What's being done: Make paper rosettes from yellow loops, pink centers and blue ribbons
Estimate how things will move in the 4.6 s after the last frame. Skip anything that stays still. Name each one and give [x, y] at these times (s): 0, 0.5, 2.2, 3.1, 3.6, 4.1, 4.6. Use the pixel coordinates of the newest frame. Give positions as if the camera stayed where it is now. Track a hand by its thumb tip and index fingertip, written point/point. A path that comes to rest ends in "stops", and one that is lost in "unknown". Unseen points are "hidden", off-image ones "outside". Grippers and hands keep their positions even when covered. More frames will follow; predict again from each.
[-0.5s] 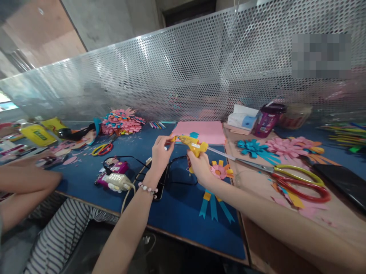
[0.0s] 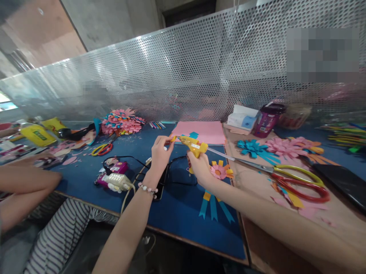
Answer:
yellow hot glue gun: [194, 145] [193, 146] [146, 146] stops
yellow paper loop: [173, 139] [173, 140] [154, 130] [204, 156] [208, 163] stops
pink paper flower rosette: [220, 171] [220, 171] [220, 171] [226, 167] [230, 169] stops
left hand: [174, 142]/[174, 140] [174, 142]/[175, 141] [155, 138]/[149, 131] [200, 160]/[203, 157] [205, 166]/[206, 162] [206, 168]/[209, 163] [205, 168]/[210, 165]
right hand: [189, 153]/[190, 158] [189, 153]/[190, 159] [157, 137]/[157, 138] [222, 164]/[226, 163] [225, 162]/[225, 162] [223, 164]/[225, 165] [223, 164]/[226, 165]

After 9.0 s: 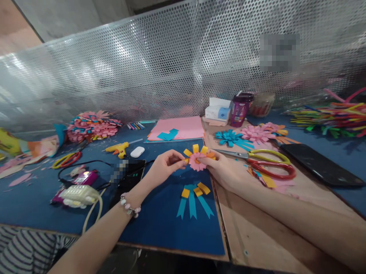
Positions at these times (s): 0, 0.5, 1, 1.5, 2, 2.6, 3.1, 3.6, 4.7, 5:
pink paper flower rosette: [197, 161] [196, 162] [196, 162] [197, 162] [191, 169] stops
left hand: [186, 162]/[183, 161] [193, 166]/[185, 150] [190, 163]/[185, 155] [178, 147]/[183, 151] [186, 162]/[188, 153] [187, 164]/[187, 150] [188, 164]/[186, 149] stops
right hand: [199, 158]/[200, 157] [197, 159]/[202, 159] [198, 159]/[201, 159] [201, 166]/[204, 164] [201, 174]/[194, 177] [197, 173]/[192, 179] [199, 171]/[193, 177] [198, 171]/[193, 176] stops

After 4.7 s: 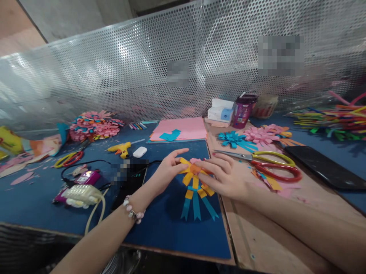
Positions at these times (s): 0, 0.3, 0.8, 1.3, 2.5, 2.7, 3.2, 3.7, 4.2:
yellow paper loop: hidden hidden hidden [185, 162] [183, 163] [185, 162] [188, 160] [191, 157] [183, 176]
pink paper flower rosette: [194, 169] [194, 169] [196, 162] [197, 162] [197, 165] [197, 164] [197, 164] [204, 156] [195, 173]
left hand: [190, 166]/[189, 150] [190, 166]/[188, 149] [182, 150]/[188, 153] [189, 163]/[188, 151] [192, 167]/[188, 151] [189, 163]/[187, 150] [188, 162]/[186, 148] [179, 151]/[180, 147] [189, 164]/[188, 156]
right hand: [203, 173]/[197, 176] [203, 172]/[198, 175] [202, 162]/[204, 160] [200, 159]/[204, 161] [199, 161]/[204, 162] [198, 161]/[203, 163] [198, 161]/[203, 164] [208, 152]/[209, 155] [195, 165]/[200, 166]

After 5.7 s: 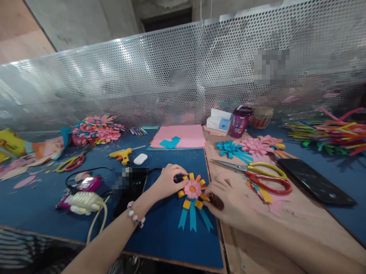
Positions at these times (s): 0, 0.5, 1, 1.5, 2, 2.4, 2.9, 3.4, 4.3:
yellow hot glue gun: [122, 155] [122, 155] [122, 155] [122, 156] [123, 127] [157, 140] [162, 147] [161, 150] [161, 150]
yellow paper loop: [205, 198] [205, 197] [193, 182] [107, 135] [98, 144] [132, 145] [138, 149] [141, 150] [142, 152]
left hand: [188, 182]/[189, 177] [187, 181]/[189, 174] [196, 187]/[195, 182] [111, 138]/[108, 137] [102, 142]/[99, 143] [132, 146]/[131, 145] [137, 149]/[138, 149] [140, 151]/[142, 151] [141, 152]/[142, 152]
right hand: [208, 201]/[208, 201] [209, 199]/[207, 199] [199, 186]/[196, 188] [123, 155]/[129, 153] [123, 142]/[124, 141] [157, 149]/[156, 150] [156, 154]/[156, 154] [155, 158]/[157, 160] [156, 160]/[159, 163]

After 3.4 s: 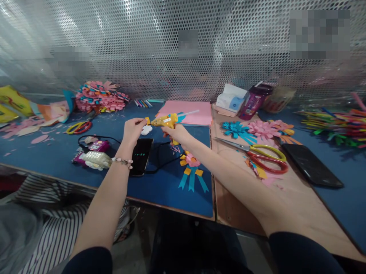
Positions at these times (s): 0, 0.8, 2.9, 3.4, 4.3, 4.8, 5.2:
yellow hot glue gun: [167, 122] [167, 123] [125, 126] stops
yellow paper loop: [147, 120] [148, 122] [111, 111] [141, 126] [206, 159] [209, 164] [208, 162]
left hand: [147, 121]/[148, 121] [148, 122]/[148, 123] [109, 112]/[109, 113] unknown

